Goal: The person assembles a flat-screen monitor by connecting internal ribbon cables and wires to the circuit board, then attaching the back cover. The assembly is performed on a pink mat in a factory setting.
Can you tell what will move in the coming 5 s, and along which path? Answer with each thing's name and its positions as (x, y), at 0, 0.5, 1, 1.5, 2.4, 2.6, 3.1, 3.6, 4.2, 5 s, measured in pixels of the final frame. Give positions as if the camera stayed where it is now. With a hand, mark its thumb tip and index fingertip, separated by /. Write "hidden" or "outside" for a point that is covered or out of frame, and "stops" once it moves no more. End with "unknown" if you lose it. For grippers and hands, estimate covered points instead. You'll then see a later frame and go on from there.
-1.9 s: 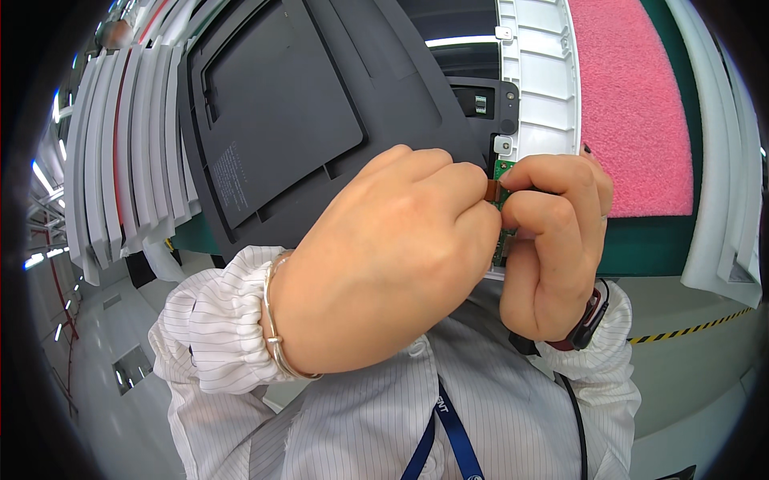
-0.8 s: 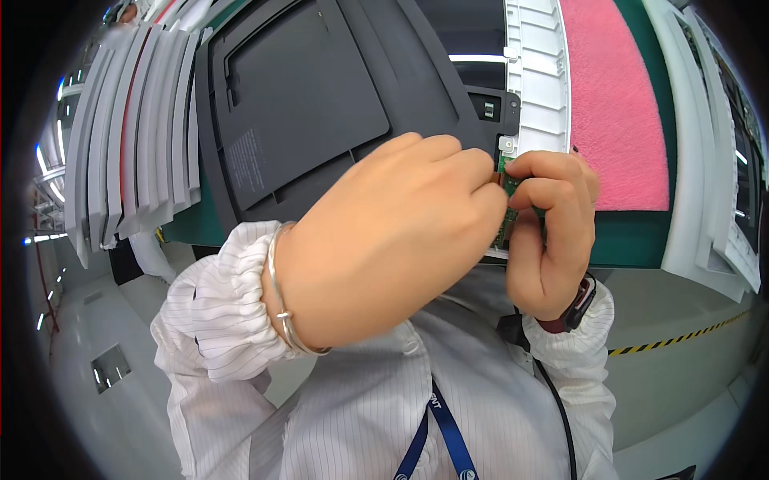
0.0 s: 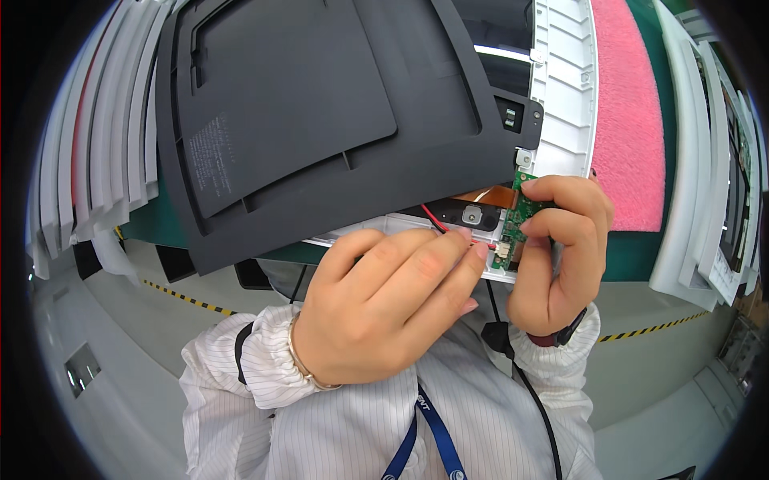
black monitor back cover: (315, 82) (315, 82) (315, 82) (285, 78) (417, 45) (419, 47) (410, 50) (409, 49) stops
white monitor housing with screen: (454, 102) (454, 102) (454, 102) (424, 73) (426, 55) (423, 51) (412, 55) (411, 53) (410, 50) (406, 50)
red and black wire: (439, 224) (456, 233) (469, 242) (469, 242) hidden hidden hidden hidden hidden hidden
left hand: (456, 301)/(471, 252) (464, 293)/(474, 255) (156, 287)/(124, 264) (188, 184)/(195, 145) (243, 115)/(249, 57) (252, 110)/(255, 56) (261, 115)/(254, 66) (267, 115)/(255, 57) (289, 241)/(243, 111) (418, 273)/(437, 244)
right hand: (539, 238)/(534, 223) (545, 247)/(540, 233) (484, 292)/(507, 256) (505, 234)/(551, 160) (536, 312)/(570, 279) (529, 303)/(560, 270) (528, 275)/(553, 249) (531, 267)/(552, 240) (532, 255)/(558, 225) (521, 253)/(549, 228)

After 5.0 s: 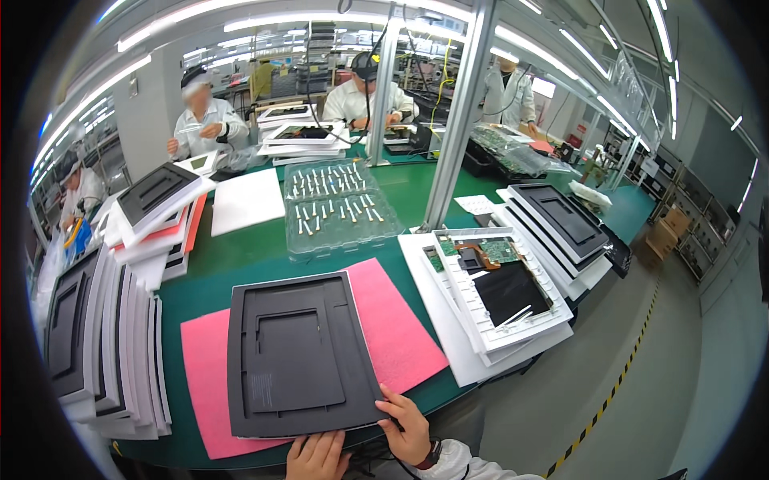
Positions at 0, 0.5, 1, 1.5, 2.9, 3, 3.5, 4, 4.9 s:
black monitor back cover: (294, 358) (295, 356) (295, 355) (300, 361) (326, 358) (325, 357) (310, 363) (303, 356) (306, 358)
white monitor housing with screen: (296, 358) (296, 356) (297, 355) (301, 362) (321, 360) (320, 359) (311, 365) (304, 359) (306, 361)
left hand: (346, 455)/(342, 432) (333, 456)/(331, 435) (305, 454)/(303, 449) (251, 431)/(233, 408) (250, 309)/(243, 290) (247, 309)/(241, 294) (239, 312)/(236, 294) (227, 304)/(224, 283) (231, 310)/(244, 300)
right hand: (377, 418)/(379, 402) (376, 420)/(377, 402) (375, 421)/(376, 403) (376, 425)/(380, 410) (354, 283)/(353, 272) (355, 282)/(354, 272) (351, 284)/(355, 273) (343, 282)/(346, 273) (344, 282)/(346, 273)

